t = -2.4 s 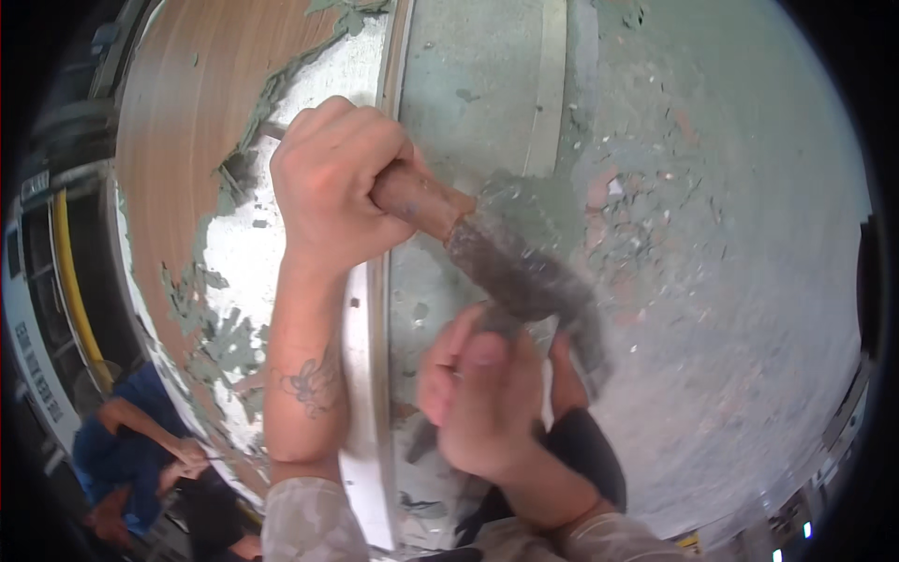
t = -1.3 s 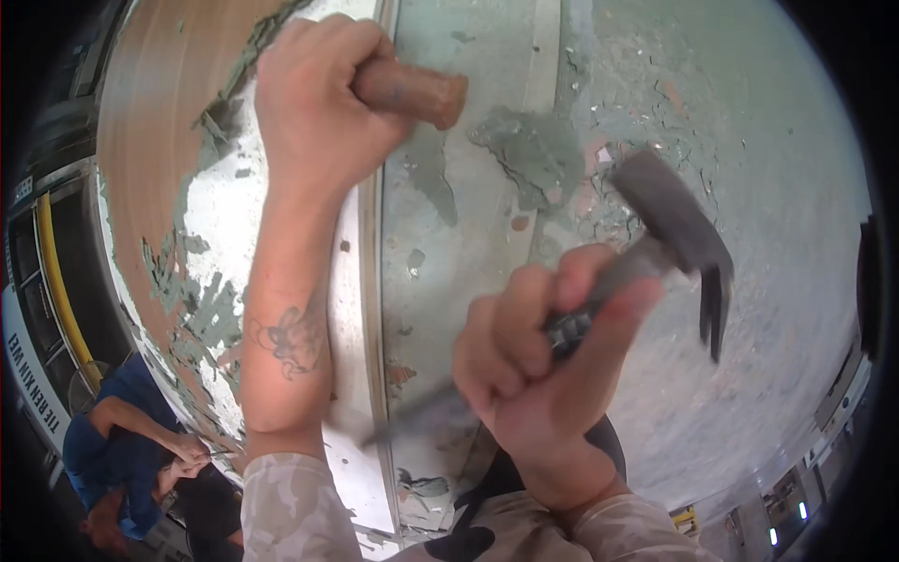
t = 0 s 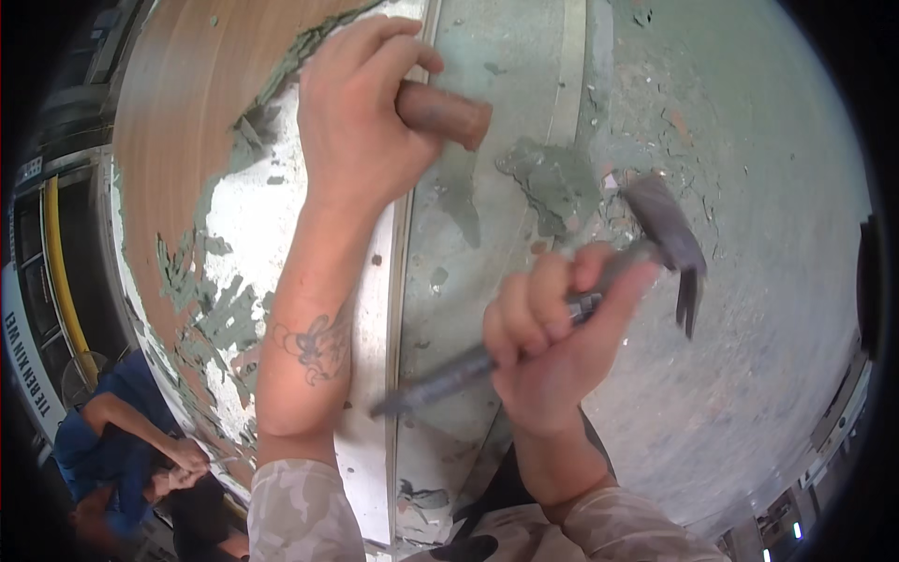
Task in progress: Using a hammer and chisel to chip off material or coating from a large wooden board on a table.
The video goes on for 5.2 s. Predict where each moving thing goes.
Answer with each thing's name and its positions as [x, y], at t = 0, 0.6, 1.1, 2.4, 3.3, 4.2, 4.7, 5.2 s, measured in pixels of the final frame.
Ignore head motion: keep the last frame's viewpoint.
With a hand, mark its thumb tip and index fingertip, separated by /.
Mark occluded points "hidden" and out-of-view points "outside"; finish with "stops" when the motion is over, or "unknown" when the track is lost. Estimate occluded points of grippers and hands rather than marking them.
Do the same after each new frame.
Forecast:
claw hammer with dark handle: [579, 306] [474, 256] [485, 247] [471, 251] [564, 275] [584, 286] [630, 325] [656, 347]
wooden-handled chisel: [386, 98] [375, 104] [382, 108] [380, 110] [396, 101] [381, 108] [301, 113] [426, 162]
left hand: [422, 103]/[426, 75] [421, 106]/[424, 67] [414, 108]/[418, 68] [401, 101]/[403, 59] [420, 97]/[411, 62] [418, 82]/[399, 73] [353, 58]/[316, 56] [499, 165]/[498, 171]
right hand: [574, 246]/[511, 286] [544, 214]/[484, 262] [534, 202]/[481, 259] [553, 199]/[495, 253] [601, 212]/[561, 252] [630, 238]/[588, 273] [664, 287]/[629, 320] [675, 326]/[650, 350]

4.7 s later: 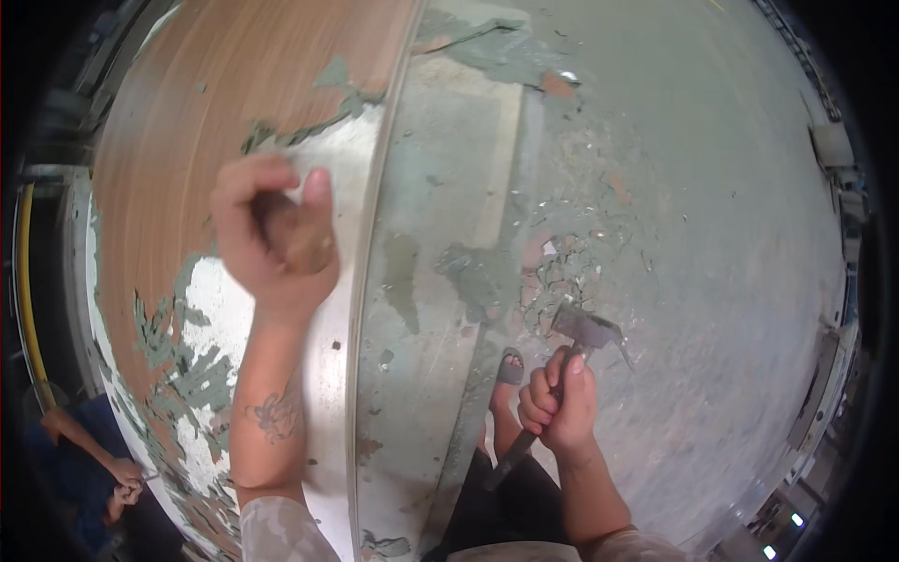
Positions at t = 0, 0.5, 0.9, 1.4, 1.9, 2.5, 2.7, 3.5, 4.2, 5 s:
claw hammer with dark handle: [555, 386] [586, 401] [570, 406] [544, 391] [546, 323] [564, 346] [572, 341] [596, 392] [484, 396] [480, 373]
wooden-handled chisel: [281, 225] [378, 271] [362, 249] [388, 223] [382, 227] [396, 219] [403, 211] [379, 246] [384, 204] [393, 194]
left hand: [322, 175]/[294, 176] [436, 270]/[434, 279] [423, 234]/[413, 246] [423, 211]/[405, 208] [394, 217]/[398, 208] [398, 210]/[398, 197] [399, 212]/[400, 199] [414, 211]/[399, 207] [412, 187]/[394, 180] [410, 181]/[397, 172]
right hand: [584, 353]/[555, 382] [601, 381]/[582, 403] [588, 395]/[562, 413] [535, 406]/[539, 388] [544, 318]/[556, 316] [542, 324]/[557, 320] [548, 316]/[559, 312] [552, 408]/[573, 378] [525, 397]/[452, 409] [521, 360]/[457, 355]

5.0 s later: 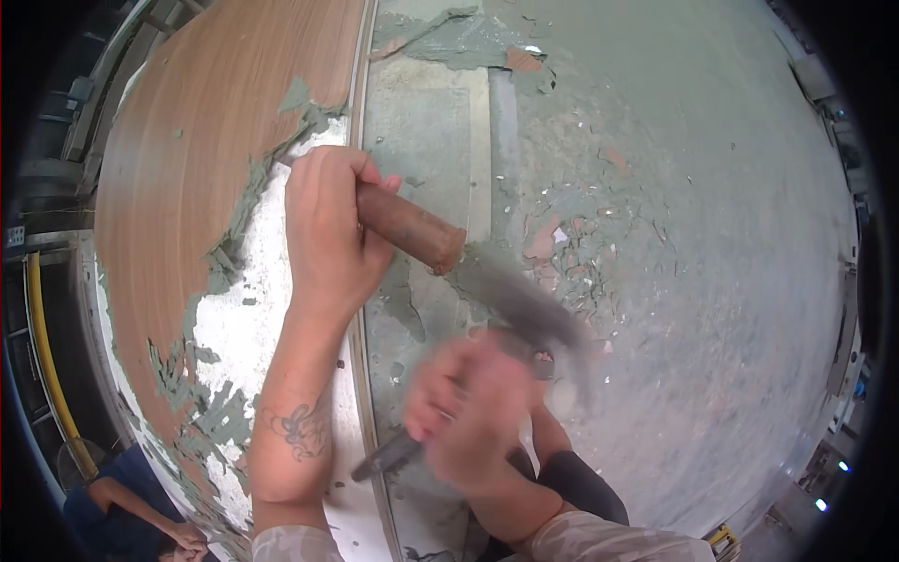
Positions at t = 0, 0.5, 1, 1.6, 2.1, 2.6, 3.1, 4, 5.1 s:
claw hammer with dark handle: [480, 372] [446, 361] [481, 370] [511, 365] [531, 368] [507, 392] [571, 407] [505, 264] hidden
wooden-handled chisel: [365, 204] [356, 203] [352, 200] [332, 208] [315, 264] [296, 254] [318, 238] [309, 205] [231, 175]
left hand: [381, 188]/[364, 181] [378, 185]/[356, 180] [369, 181]/[351, 177] [346, 200]/[337, 182] [352, 203]/[324, 218] [322, 179]/[304, 210] [334, 179]/[315, 200] [310, 190]/[297, 181] [296, 162]/[273, 113]
right hand: [520, 352]/[457, 357] [483, 319]/[448, 349] [516, 302]/[479, 326] [555, 301]/[520, 323] [559, 321]/[529, 342] [544, 365]/[498, 379] [524, 409]/[533, 372] [502, 285]/[497, 257] [700, 402]/[705, 408]

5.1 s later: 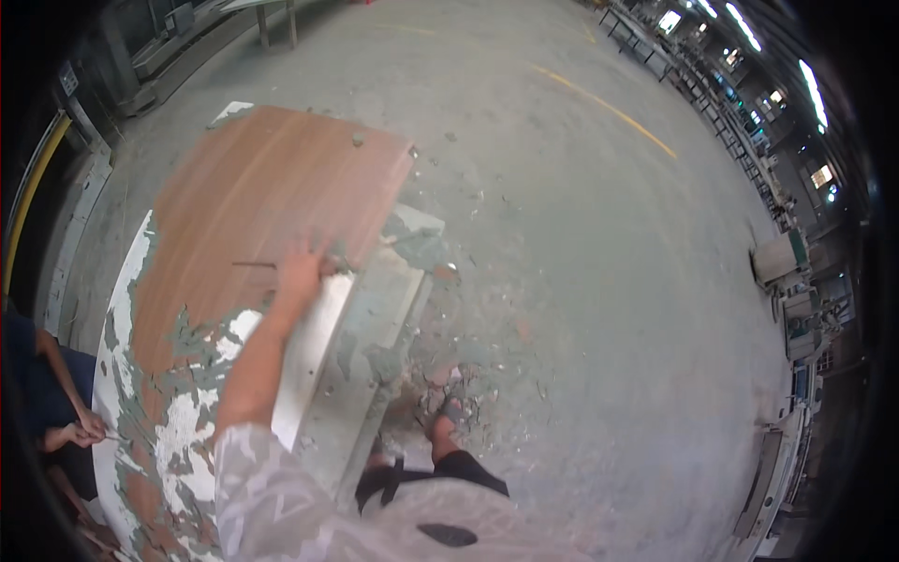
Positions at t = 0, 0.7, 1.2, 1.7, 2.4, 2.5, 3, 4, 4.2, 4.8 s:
claw hammer with dark handle: hidden [607, 391] [571, 339] [571, 277] [557, 329] [554, 342] [545, 361] [450, 372] [423, 371] [415, 354]
wooden-handled chisel: [292, 266] [292, 279] [279, 291] [285, 307] [287, 299] [286, 296] [380, 293] [352, 317] stops
left hand: [323, 278]/[324, 250] [293, 294]/[295, 281] [303, 293]/[273, 272] [300, 295]/[290, 281] [299, 286]/[296, 267] [298, 286]/[297, 268] [415, 313]/[411, 303] [370, 328]/[359, 320] [364, 329]/[354, 318] [369, 337]/[357, 322]
right hand: [540, 514]/[547, 522] [601, 371]/[603, 384] [560, 336]/[571, 343] [553, 257]/[561, 268] [541, 312]/[552, 321] [539, 330]/[550, 339] [524, 340]/[534, 353] [440, 378]/[438, 363] [410, 387]/[418, 364] [390, 369]/[404, 344]

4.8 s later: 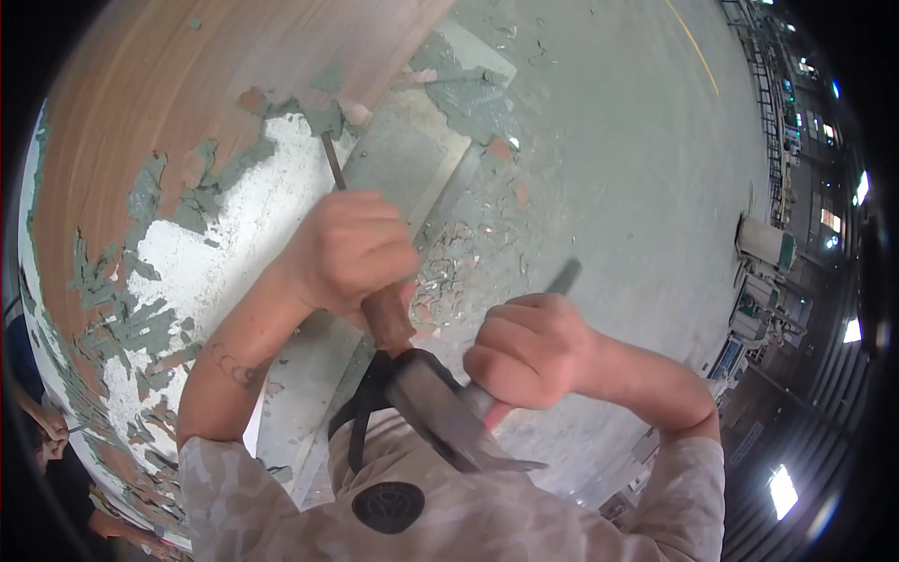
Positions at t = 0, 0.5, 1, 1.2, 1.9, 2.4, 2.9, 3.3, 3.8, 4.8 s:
claw hammer with dark handle: [499, 372] [502, 357] [495, 334] [496, 338] [484, 379] [474, 362] [461, 345] [460, 345] [464, 366] [451, 360]
wooden-handled chisel: [365, 260] [359, 257] [370, 267] [369, 267] [367, 267] [347, 261] [345, 255] [347, 249] [340, 245] [310, 193]
left hand: [394, 290]/[376, 269] [390, 298]/[373, 277] [385, 301]/[381, 285] [388, 306]/[382, 291] [391, 286]/[380, 276] [365, 278]/[360, 271] [363, 281]/[353, 273] [364, 280]/[356, 266] [356, 274]/[349, 260] [335, 223]/[326, 211]
right hand: [453, 397]/[475, 338] [454, 380]/[482, 347] [454, 374]/[479, 340] [457, 383]/[482, 352] [465, 404]/[476, 375] [446, 392]/[463, 363] [430, 385]/[451, 358] [418, 382]/[435, 355] [417, 371]/[440, 343] [414, 386]/[441, 351]

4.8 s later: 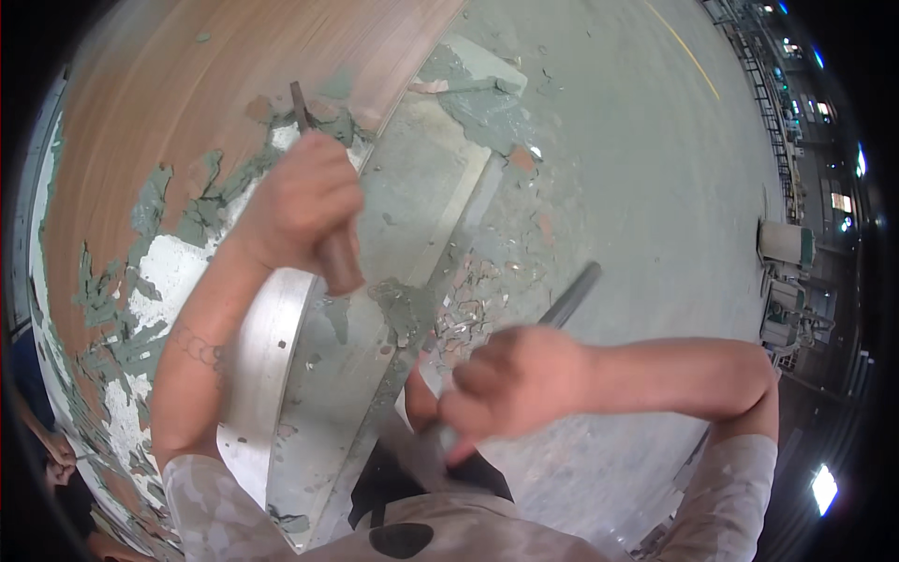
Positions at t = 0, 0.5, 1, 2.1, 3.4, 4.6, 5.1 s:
claw hammer with dark handle: [489, 391] [531, 412] [495, 422] [397, 385] [513, 403] [537, 461] [530, 426]
wooden-handled chisel: [320, 200] [375, 285] [402, 261] [383, 245] [384, 263] [411, 229] [413, 218]
left hand: [349, 236]/[337, 216] [406, 321]/[386, 309] [429, 266]/[419, 262] [408, 240]/[400, 240] [418, 274]/[400, 260] [449, 238]/[423, 227] [437, 226]/[412, 218]
right hand: [446, 424]/[476, 380] [507, 424]/[518, 404] [493, 441]/[473, 447] [369, 420]/[356, 420] [483, 438]/[425, 421] [463, 459]/[450, 426] [448, 417]/[433, 406]

